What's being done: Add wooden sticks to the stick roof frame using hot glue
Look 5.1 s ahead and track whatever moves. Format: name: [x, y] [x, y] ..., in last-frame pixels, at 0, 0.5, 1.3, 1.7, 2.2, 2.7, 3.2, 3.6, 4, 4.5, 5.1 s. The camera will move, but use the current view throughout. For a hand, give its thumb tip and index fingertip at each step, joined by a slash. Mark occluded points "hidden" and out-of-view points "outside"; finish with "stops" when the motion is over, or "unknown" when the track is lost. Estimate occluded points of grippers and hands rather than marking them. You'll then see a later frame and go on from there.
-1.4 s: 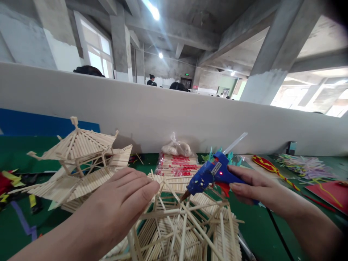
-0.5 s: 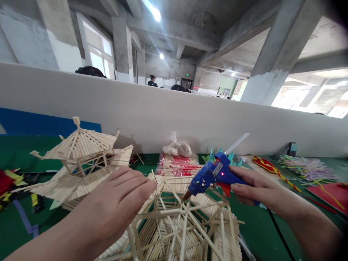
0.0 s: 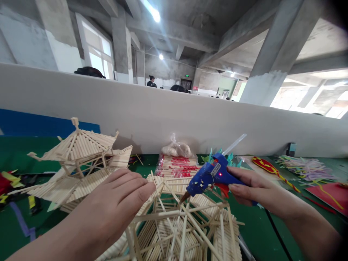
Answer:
blue hot glue gun: [213, 173] [205, 167] [203, 167] [199, 162] [201, 166] [195, 162] [196, 161] [206, 172] [228, 170] [277, 232] [253, 233]
left hand: [143, 201]/[157, 191] [137, 200]/[153, 191] [137, 204]/[153, 192] [135, 204]/[156, 192] [137, 205]/[156, 191] [134, 206]/[156, 192] [135, 209]/[160, 193] [145, 212]/[170, 204] [150, 176]/[161, 182] [155, 179]/[167, 175] [174, 177]/[170, 189]
right hand: [228, 186]/[214, 173] [219, 179]/[209, 173] [215, 178]/[205, 169] [211, 174]/[200, 166] [214, 177]/[205, 174] [208, 173]/[198, 166] [208, 173]/[199, 165] [222, 184]/[209, 168] [247, 188]/[234, 183] [281, 241]/[280, 247] [192, 181]/[185, 176]

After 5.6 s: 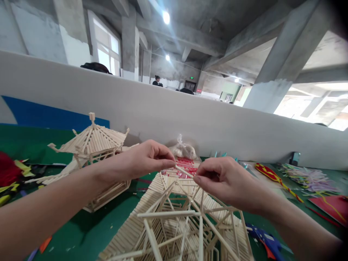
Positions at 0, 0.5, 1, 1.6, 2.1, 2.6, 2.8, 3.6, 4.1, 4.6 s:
thin wooden stick: [184, 172] [179, 172] [177, 176] [179, 182] stops
left hand: [178, 165]/[176, 171] [176, 167]/[177, 171] [176, 170]/[176, 179] [179, 170]/[176, 181] [179, 170]/[175, 180] stops
right hand: [198, 177]/[203, 189] [190, 181]/[200, 183] [189, 185]/[197, 186] [189, 185]/[198, 186] [189, 184]/[197, 187] [192, 188]/[199, 194] [191, 189]/[196, 196] [190, 188]/[195, 192] [189, 190]/[195, 195] [187, 192]/[196, 195]

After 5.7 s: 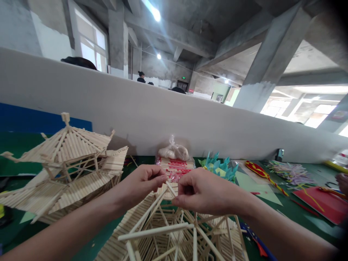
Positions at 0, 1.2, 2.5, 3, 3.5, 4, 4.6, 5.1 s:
left hand: [170, 177]/[166, 186] [168, 175]/[165, 186] [165, 181]/[173, 185] [169, 194]/[177, 194] [169, 192]/[173, 199] [167, 192]/[171, 198] [165, 192]/[172, 196] [165, 194]/[169, 200]

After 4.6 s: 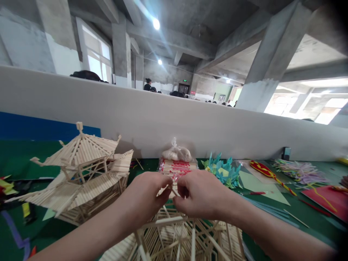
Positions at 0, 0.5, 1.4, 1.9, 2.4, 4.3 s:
left hand: [167, 189]/[173, 193] [166, 191]/[171, 196] [167, 190]/[174, 194] [165, 183]/[170, 186] unknown
right hand: [181, 199]/[188, 202] [179, 200]/[184, 204] [175, 196]/[180, 201] [178, 197]/[185, 203] [183, 197]/[189, 205] unknown

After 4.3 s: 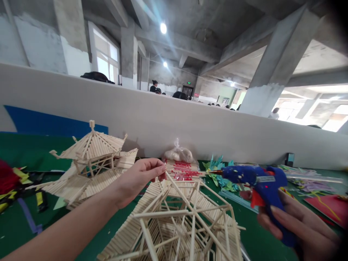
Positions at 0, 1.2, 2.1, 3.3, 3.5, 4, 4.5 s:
blue hot glue gun: hidden [225, 159] [216, 177] [209, 173] [211, 175] [208, 173] [211, 176]
left hand: [168, 168]/[167, 174] [179, 179]/[180, 179] [146, 197]/[154, 197] [150, 200]/[159, 199] stops

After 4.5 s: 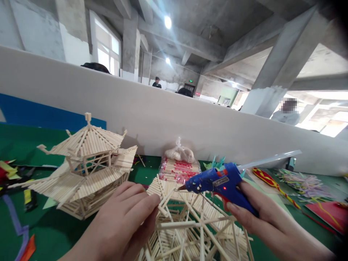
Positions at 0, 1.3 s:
blue hot glue gun: [220, 181] [228, 187]
right hand: [232, 205]/[225, 186] [242, 214]/[235, 192]

